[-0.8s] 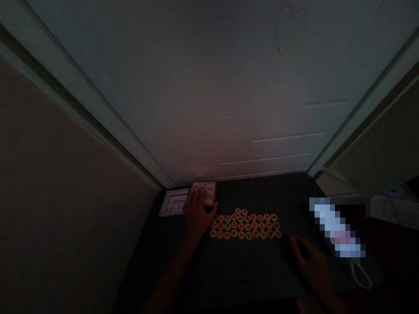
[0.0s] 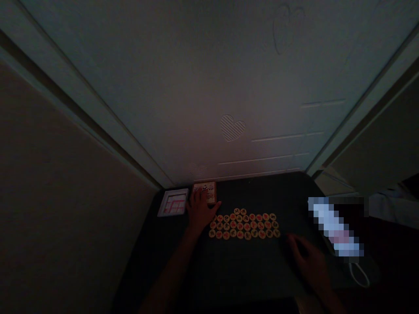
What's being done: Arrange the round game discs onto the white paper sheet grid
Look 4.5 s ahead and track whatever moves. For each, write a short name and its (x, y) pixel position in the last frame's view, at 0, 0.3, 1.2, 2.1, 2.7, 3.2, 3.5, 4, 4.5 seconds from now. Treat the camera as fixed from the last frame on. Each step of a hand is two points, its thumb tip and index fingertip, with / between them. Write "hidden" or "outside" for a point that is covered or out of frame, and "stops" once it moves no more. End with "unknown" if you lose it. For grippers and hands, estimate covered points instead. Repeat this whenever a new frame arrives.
square printed box lid: (204, 193) (204, 193) (193, 195) stops
white tray with folded paper grid: (173, 202) (173, 202) (173, 202) (166, 205) (166, 203) (194, 215) (247, 233) (279, 223) (300, 245)
left hand: (218, 202)/(207, 191) (220, 200)/(215, 188) (207, 201)/(203, 190) (175, 211)/(173, 202) (170, 211)/(168, 208) (198, 232)/(198, 227) (250, 255)/(255, 251) (230, 247)/(228, 229) (231, 242)/(228, 213)
right hand: (290, 242)/(287, 237) (290, 241)/(288, 236) (290, 241)/(287, 237) (290, 241)/(287, 236) (290, 239)/(287, 235) (291, 239)/(287, 236) (269, 235)/(268, 216) (294, 224)/(297, 210) (307, 230)/(303, 226)

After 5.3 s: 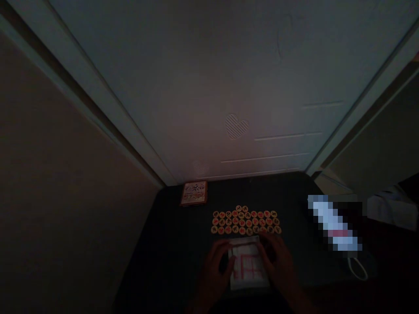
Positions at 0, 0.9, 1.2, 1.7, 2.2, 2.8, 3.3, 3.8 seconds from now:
round wooden game disc: (276, 222) (276, 222) (276, 222) (277, 221) (282, 220) (285, 218) (258, 246) (248, 257)
left hand: (231, 258)/(233, 247) (229, 250)/(230, 250) (228, 249)/(229, 247) (229, 251)/(232, 249) (229, 251)/(232, 248) (229, 251)/(232, 248) (231, 252)/(233, 251) (246, 259)/(244, 255)
right hand: (260, 245)/(260, 234) (262, 253)/(259, 248) (268, 247)/(264, 243) (286, 227)/(279, 222) (287, 227)/(284, 221) (287, 225)/(287, 219) (260, 254)/(257, 243) (250, 266)/(244, 256)

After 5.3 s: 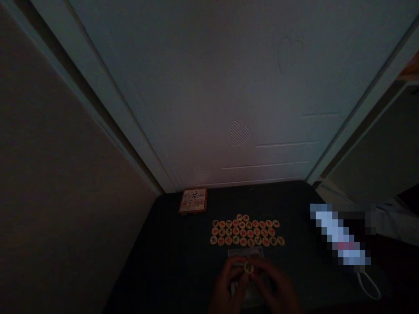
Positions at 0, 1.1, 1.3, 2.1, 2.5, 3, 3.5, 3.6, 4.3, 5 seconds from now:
round wooden game disc: (249, 268) (233, 256) stops
left hand: (248, 274)/(247, 265) (227, 267)/(232, 256) (225, 267)/(231, 256) (226, 265)/(231, 256) (226, 265)/(231, 255) (227, 265)/(231, 255) (228, 266)/(229, 254) (227, 265)/(229, 254) (227, 263)/(229, 255) (229, 267)/(232, 259)
right hand: (253, 277)/(248, 264) (234, 254)/(234, 259) (234, 254)/(234, 257) (239, 263)/(234, 264) (238, 263)/(234, 265) (237, 263)/(233, 265) (271, 261)/(268, 257) (278, 258)/(275, 253) (266, 267)/(265, 264) (259, 281)/(248, 272)

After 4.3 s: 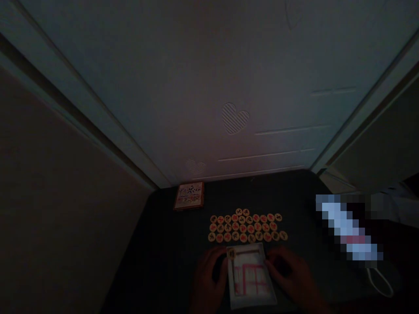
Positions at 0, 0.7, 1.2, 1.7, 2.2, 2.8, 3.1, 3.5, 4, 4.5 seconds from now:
left hand: (226, 261)/(228, 252) (229, 265)/(232, 257) (228, 265)/(232, 256) (227, 264)/(229, 254) (210, 251)/(212, 246) (209, 247)/(209, 239) stops
right hand: (267, 263)/(267, 259) (261, 280)/(249, 271) (259, 285)/(247, 279) (282, 259)/(278, 253) (281, 256)/(280, 265) (279, 256)/(277, 261) stops

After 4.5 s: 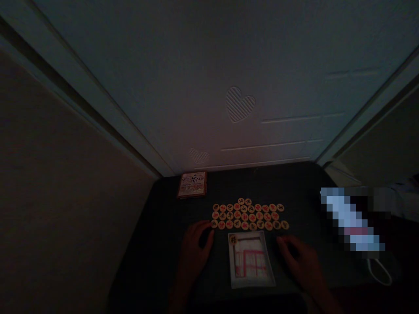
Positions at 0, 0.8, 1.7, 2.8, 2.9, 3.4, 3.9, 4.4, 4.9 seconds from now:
right hand: (279, 242)/(276, 246) (279, 242)/(277, 245) (280, 242)/(277, 245) (289, 232)/(289, 222) (288, 233)/(288, 223) (287, 233)/(286, 224) (287, 232)/(286, 223) (291, 223)/(288, 216) (282, 211)/(280, 206)

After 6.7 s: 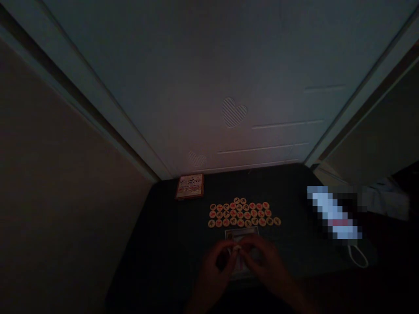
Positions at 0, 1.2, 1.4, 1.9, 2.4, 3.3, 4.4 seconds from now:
left hand: (236, 251)/(237, 248) (226, 256)/(228, 249) (226, 256)/(228, 248) (227, 255)/(229, 248) (227, 255)/(229, 249) (218, 239)/(219, 238) (239, 202)/(238, 197)
right hand: (241, 253)/(238, 249) (234, 246)/(232, 243) (235, 246)/(231, 244) (237, 253)/(229, 247) (249, 244)/(243, 241) (263, 247)/(260, 248) (262, 246)/(259, 251)

